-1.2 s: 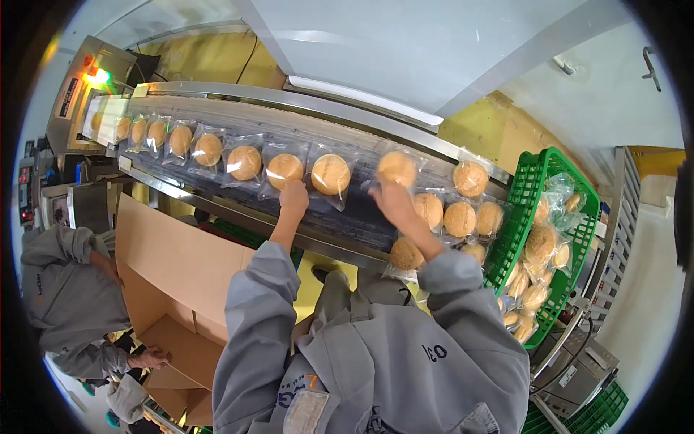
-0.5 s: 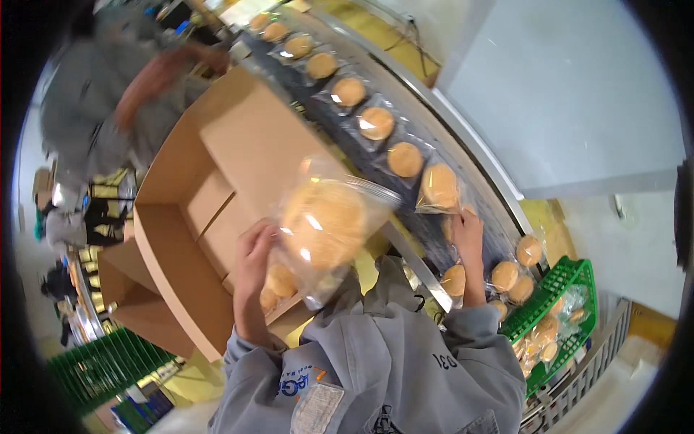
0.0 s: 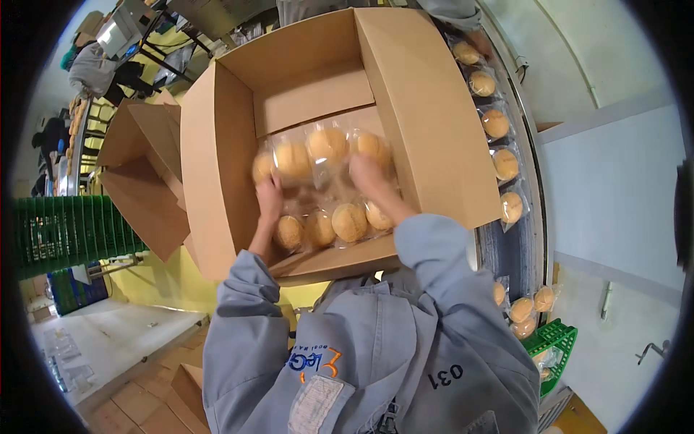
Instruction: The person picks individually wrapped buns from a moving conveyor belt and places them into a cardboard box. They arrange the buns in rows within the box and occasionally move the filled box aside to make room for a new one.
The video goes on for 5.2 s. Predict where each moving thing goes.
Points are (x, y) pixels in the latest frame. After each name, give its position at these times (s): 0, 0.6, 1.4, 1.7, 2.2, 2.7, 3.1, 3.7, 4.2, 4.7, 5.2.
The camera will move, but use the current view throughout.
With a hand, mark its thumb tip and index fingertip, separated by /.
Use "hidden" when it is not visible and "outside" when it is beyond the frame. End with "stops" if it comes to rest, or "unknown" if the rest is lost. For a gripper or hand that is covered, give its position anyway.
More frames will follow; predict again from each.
pair of wrapped buns: (280, 163) (263, 160) (263, 160) (263, 160) (263, 160) (263, 160) hidden hidden hidden hidden hidden
pair of wrapped buns: (347, 148) (315, 142) (315, 142) (315, 142) (315, 142) (315, 142) hidden hidden hidden hidden hidden
pair of wrapped buns: (488, 104) (488, 104) (513, 153) (508, 123) (292, 60) (230, 77) (235, 92) hidden hidden hidden hidden
pair of wrapped buns: (507, 186) (507, 186) (525, 247) (561, 193) (445, 82) (284, 49) (288, 66) hidden hidden hidden hidden
pair of wrapped buns: hidden hidden hidden hidden hidden hidden (505, 213) (507, 284) (515, 190) (509, 187) (509, 213)
pair of wrapped buns: (532, 305) (532, 305) (532, 305) (532, 305) (532, 305) (532, 305) (532, 305) (532, 305) (518, 285) (506, 271) (498, 282)
left hand: (274, 181)/(274, 186) (463, 145)/(469, 134) (512, 159)/(511, 161) (497, 122)/(497, 128) (278, 71)/(272, 84) (228, 90)/(233, 96) (268, 104)/(255, 91) (505, 271)/(520, 271) (493, 230)/(509, 210) (481, 205)/(498, 189) (492, 223)/(485, 221)
right hand: (349, 169)/(350, 169) (480, 270)/(508, 250) (500, 250)/(509, 254) (554, 214)/(545, 218) (480, 110)/(471, 128) (299, 66)/(300, 67) (266, 127)/(267, 121) (448, 313)/(484, 308) (510, 276)/(535, 286) (535, 272)/(538, 273) (490, 300)/(507, 295)

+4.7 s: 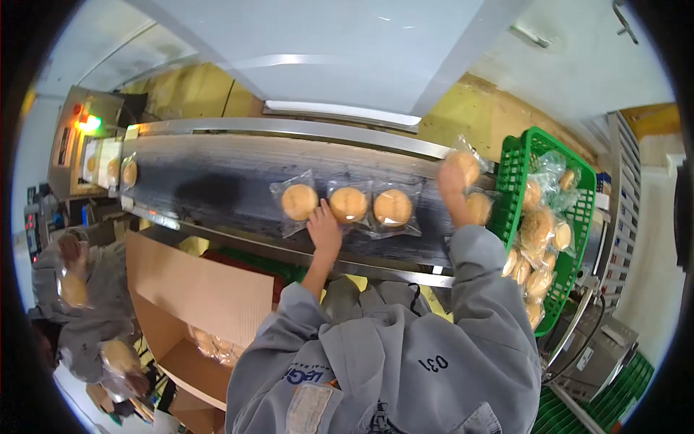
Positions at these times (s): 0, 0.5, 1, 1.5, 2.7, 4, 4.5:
pair of wrapped buns: (323, 203) (353, 204) (365, 202) (255, 243) (270, 376) stops
pair of wrapped buns: (428, 188) (429, 212) (426, 230) (368, 218) (265, 348) stops
pair of wrapped buns: (473, 220) (473, 220) (473, 220) (473, 220) (473, 220) (298, 237) (181, 365)
left hand: (335, 226)/(326, 204) (357, 221)/(354, 222) (363, 213)/(359, 217) (258, 263)/(259, 260) (237, 363)/(237, 356) (295, 346)/(295, 329) (252, 394)/(246, 383)
right hand: (439, 172)/(443, 167) (432, 247)/(444, 218) (424, 267)/(438, 232) (380, 222)/(379, 223) (321, 300)/(317, 289) (327, 233)/(326, 235) (192, 347)/(185, 346)

